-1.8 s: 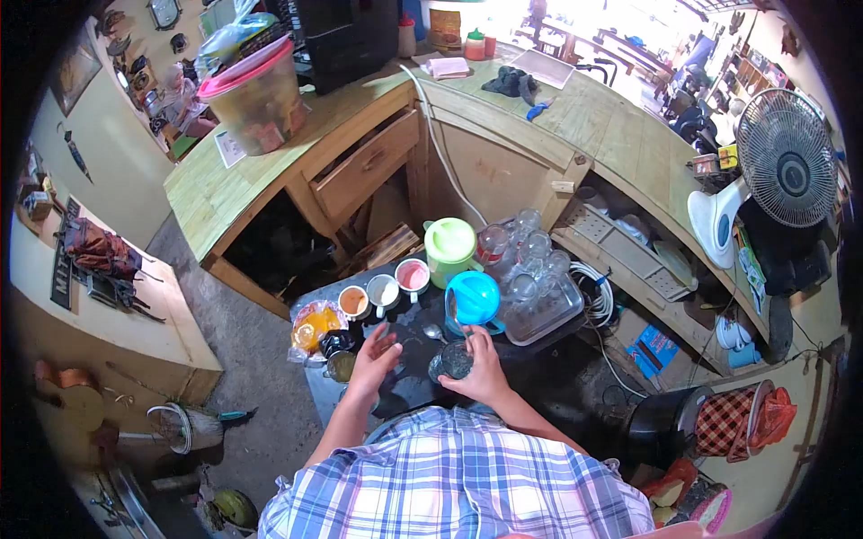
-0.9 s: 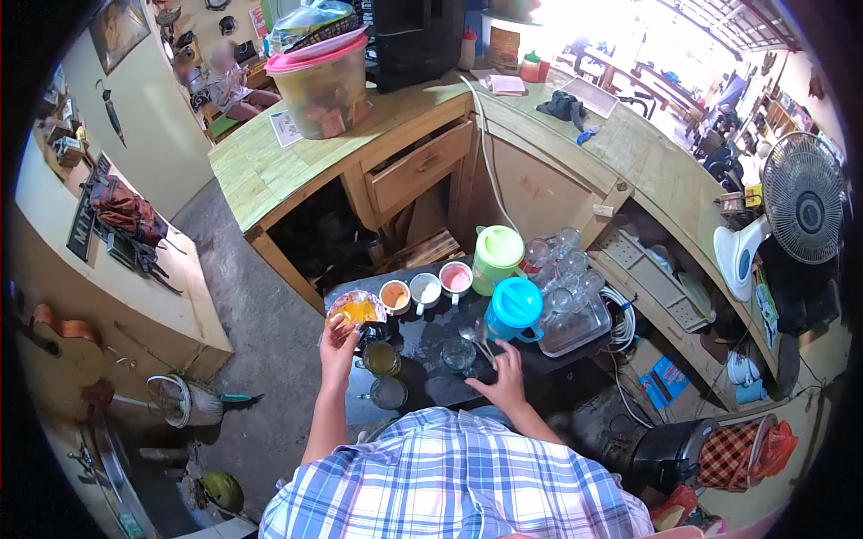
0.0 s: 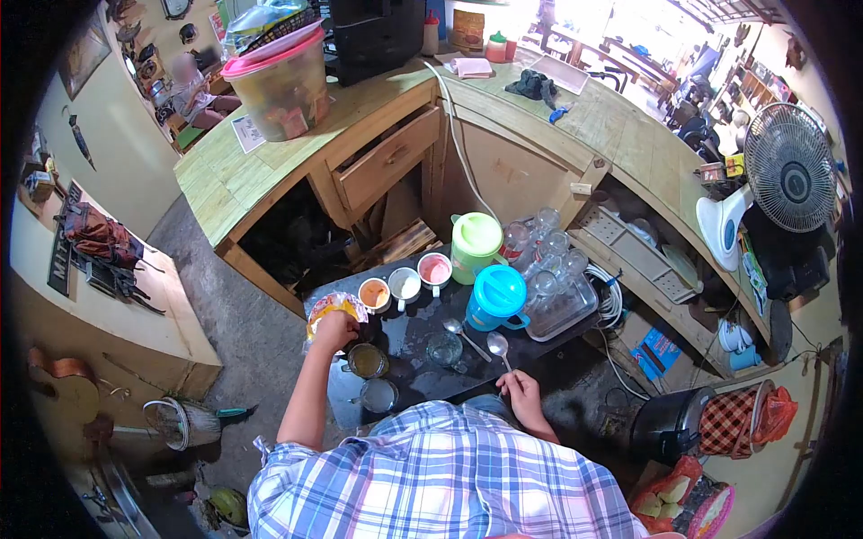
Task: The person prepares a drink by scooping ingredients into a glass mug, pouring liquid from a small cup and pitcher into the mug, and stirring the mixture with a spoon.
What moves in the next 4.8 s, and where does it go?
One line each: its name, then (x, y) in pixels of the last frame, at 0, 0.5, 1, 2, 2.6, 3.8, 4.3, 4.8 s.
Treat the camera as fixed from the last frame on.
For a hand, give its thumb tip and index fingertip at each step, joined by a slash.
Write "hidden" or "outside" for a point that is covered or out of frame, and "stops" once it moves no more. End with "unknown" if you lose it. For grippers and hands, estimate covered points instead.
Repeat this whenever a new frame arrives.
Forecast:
metal spoon: (503, 354) (447, 358) (399, 337) (376, 328) (371, 327) (374, 313) (384, 313) (386, 322)
left hand: (353, 337)/(354, 328) (347, 357)/(348, 346) (336, 343)/(336, 340) (346, 342)/(348, 329) (349, 340)/(350, 334) (318, 311)/(331, 306) (292, 323)/(287, 318) (317, 345)/(293, 340)
right hand: (505, 376)/(499, 385) (464, 372)/(462, 379) (409, 334)/(405, 332) (388, 325)/(382, 326) (388, 325)/(381, 326) (397, 322)/(386, 319) (408, 325)/(396, 319) (411, 335)/(398, 328)

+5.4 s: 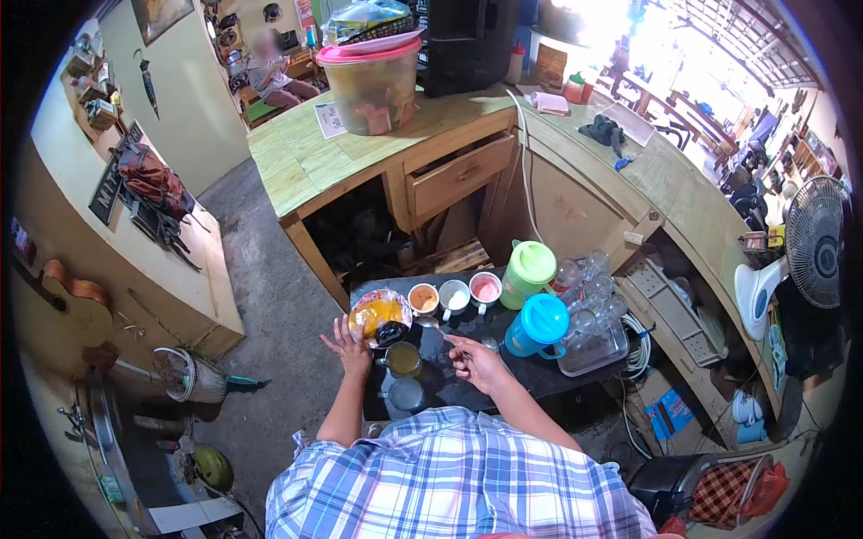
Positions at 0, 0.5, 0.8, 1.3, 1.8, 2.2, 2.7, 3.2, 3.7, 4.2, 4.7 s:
metal spoon: (437, 329) (441, 332) (433, 333) (420, 336) (417, 335) (417, 333) (418, 331) (414, 332) (413, 332) (416, 320) (519, 328)
left hand: (364, 338)/(361, 321) (353, 350)/(340, 332) (383, 331)/(381, 326) (396, 325)/(391, 332) (390, 316)/(394, 330) (388, 315)/(394, 329) (387, 311)/(391, 331) (380, 308)/(392, 328) (379, 307)/(393, 329) (374, 305)/(384, 327) (448, 366)/(444, 336)
right hand: (458, 346)/(448, 337) (457, 349)/(448, 338) (453, 342)/(443, 339) (434, 340)/(429, 336) (429, 339)/(422, 336) (428, 340)/(419, 336) (432, 339)/(424, 332) (426, 341)/(418, 336) (427, 343)/(418, 335) (431, 336)/(423, 327) (535, 350)/(527, 341)

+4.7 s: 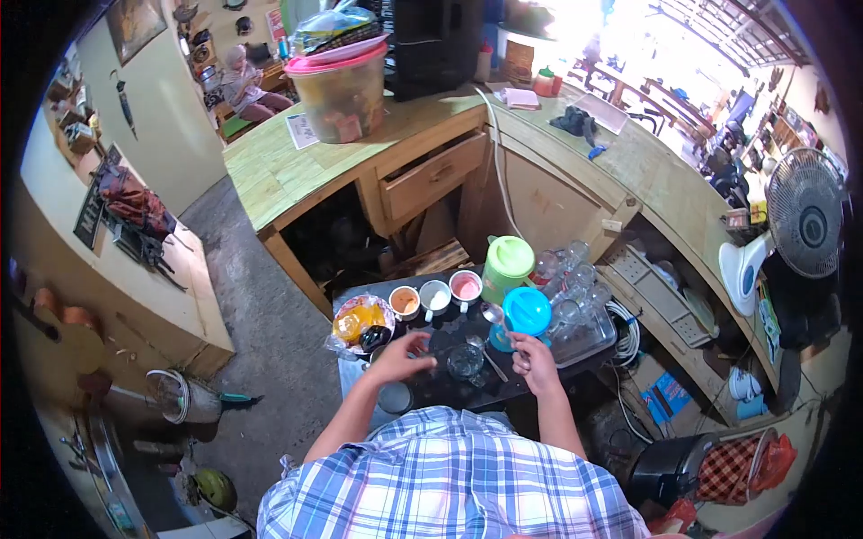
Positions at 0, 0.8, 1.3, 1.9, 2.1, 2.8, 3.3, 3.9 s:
clear glass mug: (465, 361) (475, 361) (542, 330) (544, 339) (532, 338) (507, 345) (501, 353) (498, 363)
metal spoon: (500, 323) (566, 348) (597, 332) (561, 346) (549, 344) (528, 343) (553, 349) (540, 347)
left hand: (433, 366)/(427, 337) (473, 381)/(471, 341) (536, 351)/(539, 296) (529, 359)/(551, 308) (519, 360)/(536, 307) (506, 367)/(516, 313) (500, 371)/(509, 315) (493, 392)/(515, 325)
right hand: (518, 343)/(509, 335) (583, 371)/(584, 363) (641, 340)/(630, 336) (602, 337)/(583, 341) (589, 333)/(570, 339) (569, 335)/(555, 341) (625, 340)/(602, 344) (531, 338)/(532, 345)

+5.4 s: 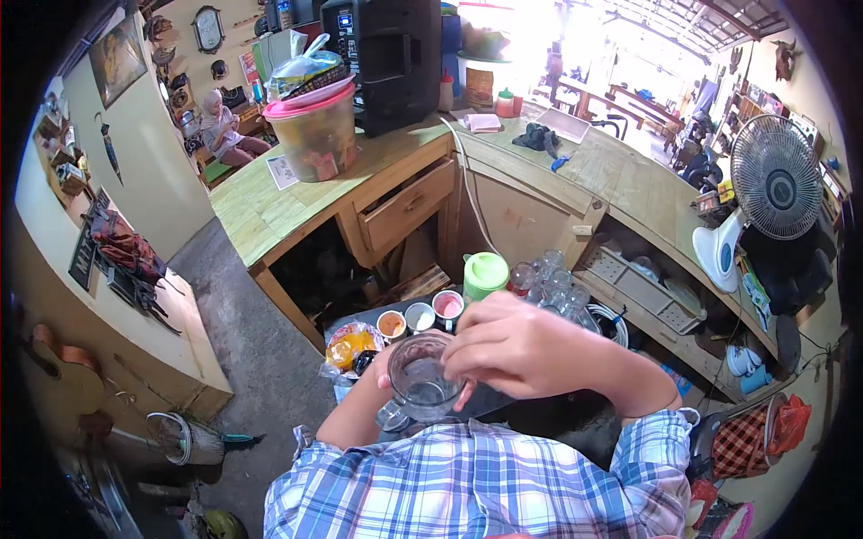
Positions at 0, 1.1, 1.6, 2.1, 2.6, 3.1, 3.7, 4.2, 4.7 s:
clear glass mug: (425, 379) (439, 386) (447, 369) (457, 374) (452, 359) (461, 341) stops
metal spoon: (438, 380) (447, 391) (465, 381) (504, 386) (494, 402) (499, 372) (503, 373) (481, 369) (498, 378)
left hand: (365, 385)/(463, 374) (393, 404)/(474, 358) (440, 414)/(475, 340) (463, 394)/(473, 335) (464, 365)/(459, 342) (480, 349)/(475, 318) (480, 352)/(478, 321) (476, 347)/(476, 321) (479, 353)/(462, 316)
right hand: (477, 383)/(462, 372) (471, 393)/(470, 386) (479, 392)/(481, 376) (524, 416)/(530, 393) (543, 442)/(534, 410) (497, 435)/(514, 400) (505, 412)/(519, 382) (465, 414)/(487, 383) (566, 368)/(527, 379)

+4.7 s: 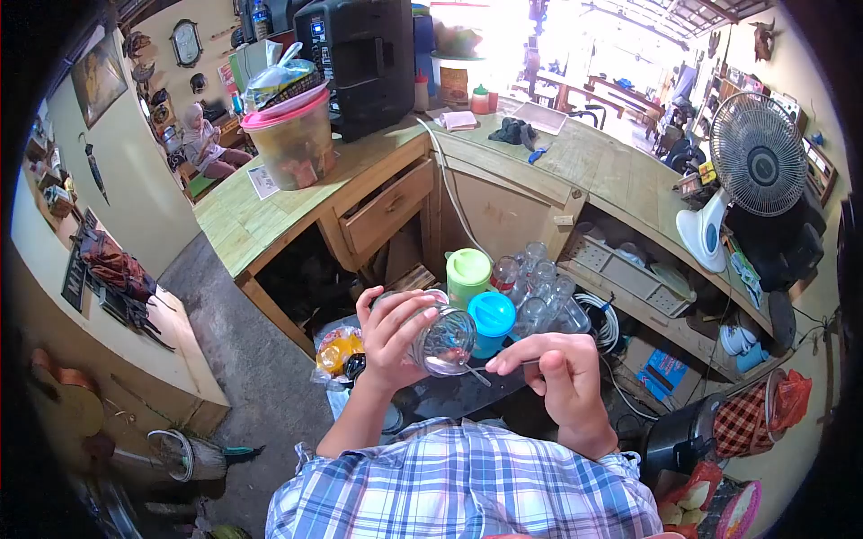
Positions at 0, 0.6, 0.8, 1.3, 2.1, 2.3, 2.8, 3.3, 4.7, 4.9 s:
clear glass mug: (434, 337) (449, 339) (455, 339) (461, 342) (436, 369) (435, 366) (438, 365) (438, 348) (446, 340) (447, 343)
metal spoon: (472, 368) (485, 361) (481, 352) (472, 355) (463, 339) (462, 337) (452, 348) (464, 340) (475, 359) (474, 358)
left hand: (457, 345)/(436, 309) (471, 359)/(449, 306) (475, 361)/(456, 306) (478, 377)/(470, 309) (386, 355)/(478, 387) (389, 338)/(469, 385) (392, 341)/(486, 381) (434, 394)/(458, 322) (460, 351)/(455, 305) (458, 358)/(452, 306)
right hand: (538, 353)/(503, 368) (527, 370)/(511, 371) (499, 363)/(505, 360) (477, 358)/(492, 347) (480, 343)/(478, 325) (481, 325)/(482, 316) (455, 327)/(466, 334) (476, 322)/(483, 323) (506, 359)/(495, 361) (496, 361)/(495, 363)

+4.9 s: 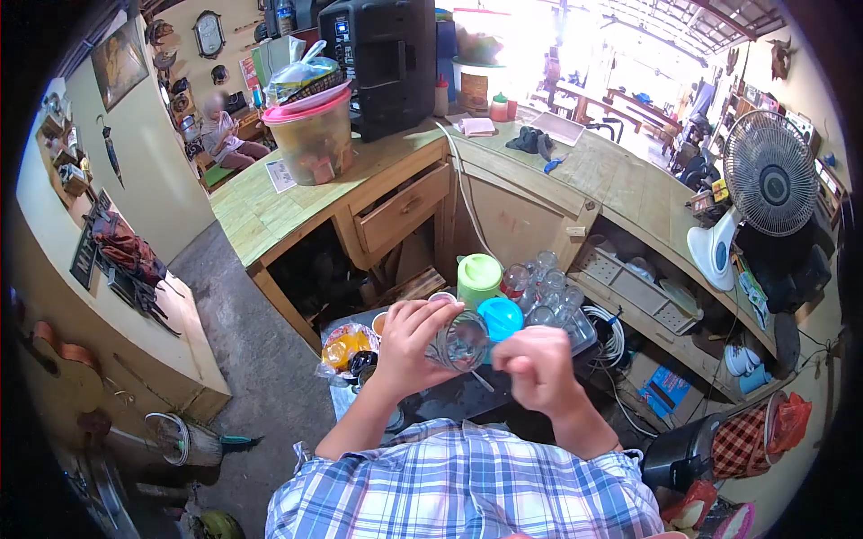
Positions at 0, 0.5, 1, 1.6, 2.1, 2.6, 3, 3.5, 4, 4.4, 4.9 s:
clear glass mug: (454, 340) (453, 363) (432, 380) (435, 376) (447, 366) (444, 355) stops
metal spoon: (480, 357) (465, 361) (451, 363) (449, 360) (492, 340) (520, 372) (521, 372) (491, 360) (389, 340) (377, 348) (380, 349)
left hand: (464, 358)/(461, 306) (444, 402)/(473, 338) (384, 360)/(463, 393) (393, 365)/(474, 378) (449, 393)/(467, 351) (458, 368)/(434, 342) (461, 372)/(433, 346) (349, 349)/(343, 332) (354, 372)/(356, 366) (358, 363)/(359, 356) (367, 366)/(364, 359)
right hand: (501, 360)/(500, 363) (480, 374)/(485, 375) (478, 363)/(487, 369) (453, 361)/(465, 373) (522, 299)/(507, 332) (571, 342)/(550, 361) (570, 344)/(550, 363) (540, 326)/(521, 349) (405, 314)/(394, 332) (399, 322)/(387, 338) (406, 327)/(391, 341)

